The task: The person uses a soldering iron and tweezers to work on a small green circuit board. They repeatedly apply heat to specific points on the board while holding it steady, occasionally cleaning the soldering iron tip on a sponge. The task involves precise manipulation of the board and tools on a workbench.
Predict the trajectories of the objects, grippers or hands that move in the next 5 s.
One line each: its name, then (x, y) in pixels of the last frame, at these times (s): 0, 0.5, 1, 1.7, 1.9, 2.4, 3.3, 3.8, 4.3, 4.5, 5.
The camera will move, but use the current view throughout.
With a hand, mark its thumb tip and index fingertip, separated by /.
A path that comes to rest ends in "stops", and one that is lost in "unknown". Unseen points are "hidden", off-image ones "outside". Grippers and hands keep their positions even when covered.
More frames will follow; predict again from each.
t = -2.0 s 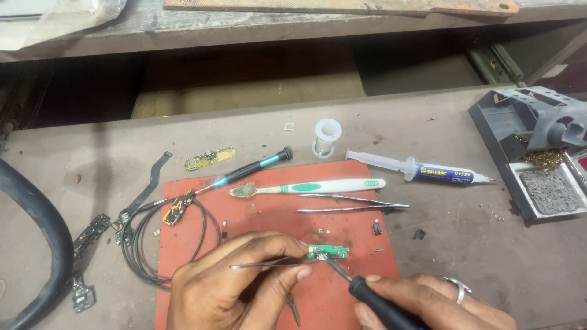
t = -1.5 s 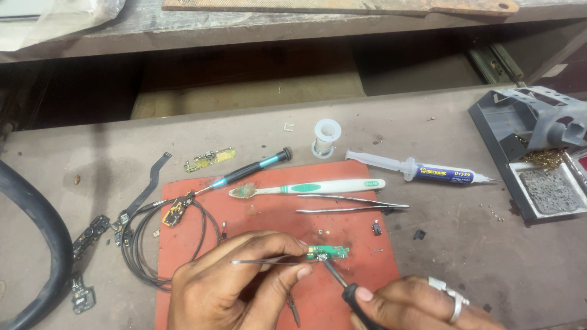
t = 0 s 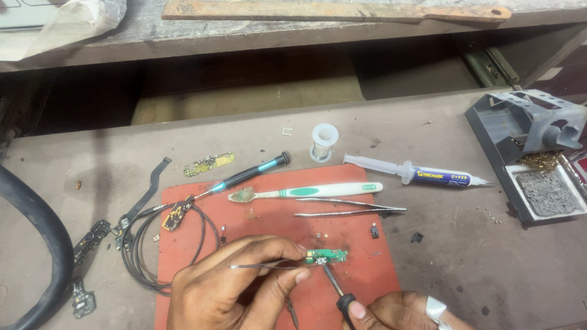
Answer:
right hand: (381, 297)/(382, 295) (381, 296)/(382, 294) (383, 295)/(384, 295) (364, 309)/(362, 309) (367, 305)/(365, 306) (364, 309)/(361, 310) (364, 307)/(362, 308) (367, 302)/(365, 304) (358, 309)/(355, 313) stops

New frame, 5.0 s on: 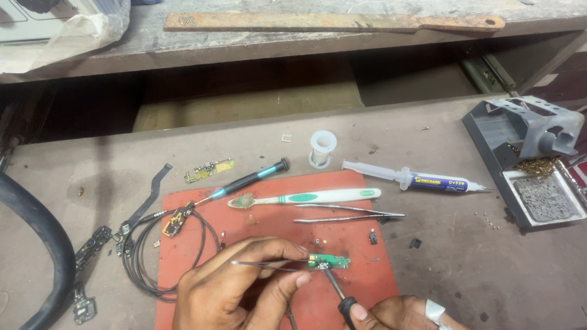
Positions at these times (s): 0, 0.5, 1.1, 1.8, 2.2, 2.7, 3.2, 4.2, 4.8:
right hand: (355, 316)/(353, 321) (354, 314)/(353, 321) (354, 312)/(352, 319) (354, 310)/(352, 318) (354, 309)/(353, 317) (356, 308)/(355, 319) (357, 308)/(351, 308) (358, 310)/(356, 318) (357, 308)/(355, 315)

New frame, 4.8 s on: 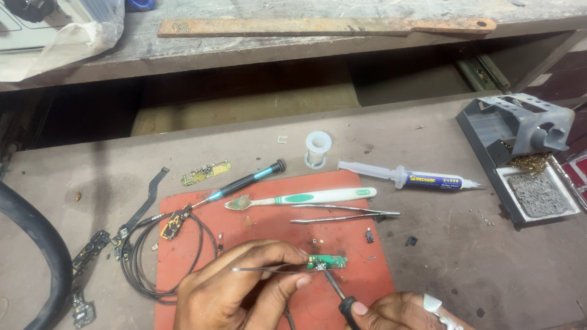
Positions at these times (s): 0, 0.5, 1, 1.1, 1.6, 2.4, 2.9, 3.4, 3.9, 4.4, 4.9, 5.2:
black-handled soldering iron: (349, 306) (349, 305) (348, 305) (348, 306) (350, 303) (349, 303) (349, 302) (351, 302) (361, 298) (359, 294) (360, 290) (362, 291)
dark metal tweezers: (272, 270) (272, 271) (271, 270) (271, 271) (271, 270) (271, 271) (270, 273) (253, 267) (243, 244) (224, 231) (202, 241) (242, 244)
tiny silver charging connector: (321, 267) (321, 267) (321, 267) (321, 267) (321, 267) (321, 267) (320, 269) (313, 262) (298, 241) (292, 235) stops
left hand: (304, 277)/(297, 257) (305, 276)/(298, 257) (304, 276)/(297, 257) (304, 276)/(297, 257) (302, 276)/(297, 256) (303, 278)/(298, 259) (302, 279)/(295, 260) (292, 270)/(283, 252) (270, 249)/(266, 233) (253, 237)/(248, 215) (196, 257)/(171, 210) (237, 280)/(224, 241)
right hand: (355, 307)/(354, 314) (357, 308)/(357, 317) (355, 308)/(352, 316) (355, 309)/(357, 324) (363, 321)/(362, 314) (363, 314)/(364, 315) (365, 318)/(360, 312) (369, 327)/(359, 301) (379, 328)/(367, 292) (374, 327)/(365, 290) (371, 319)/(373, 286) (364, 307)/(376, 282)

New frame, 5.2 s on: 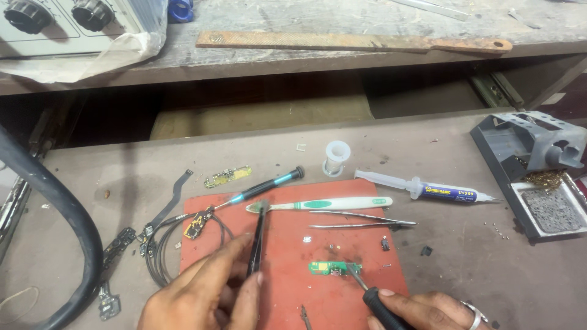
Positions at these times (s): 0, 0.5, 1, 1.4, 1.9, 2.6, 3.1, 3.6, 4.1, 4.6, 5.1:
dark metal tweezers: (258, 246) (270, 246) (269, 276) (272, 281) (269, 281) stops
left hand: (252, 280)/(241, 242) (280, 274)/(275, 248) (302, 277)/(292, 263) (303, 278)/(296, 268) (301, 280)/(296, 270) (298, 280)/(295, 267) stops
right hand: (375, 315)/(387, 290) (375, 316)/(387, 289) outside/(391, 296) (379, 325)/(386, 290) (392, 328)/(389, 295) (374, 316)/(384, 293) (371, 314)/(385, 289) (370, 314)/(385, 291) (372, 314)/(387, 293) (363, 316)/(377, 290) (363, 315)/(376, 289)

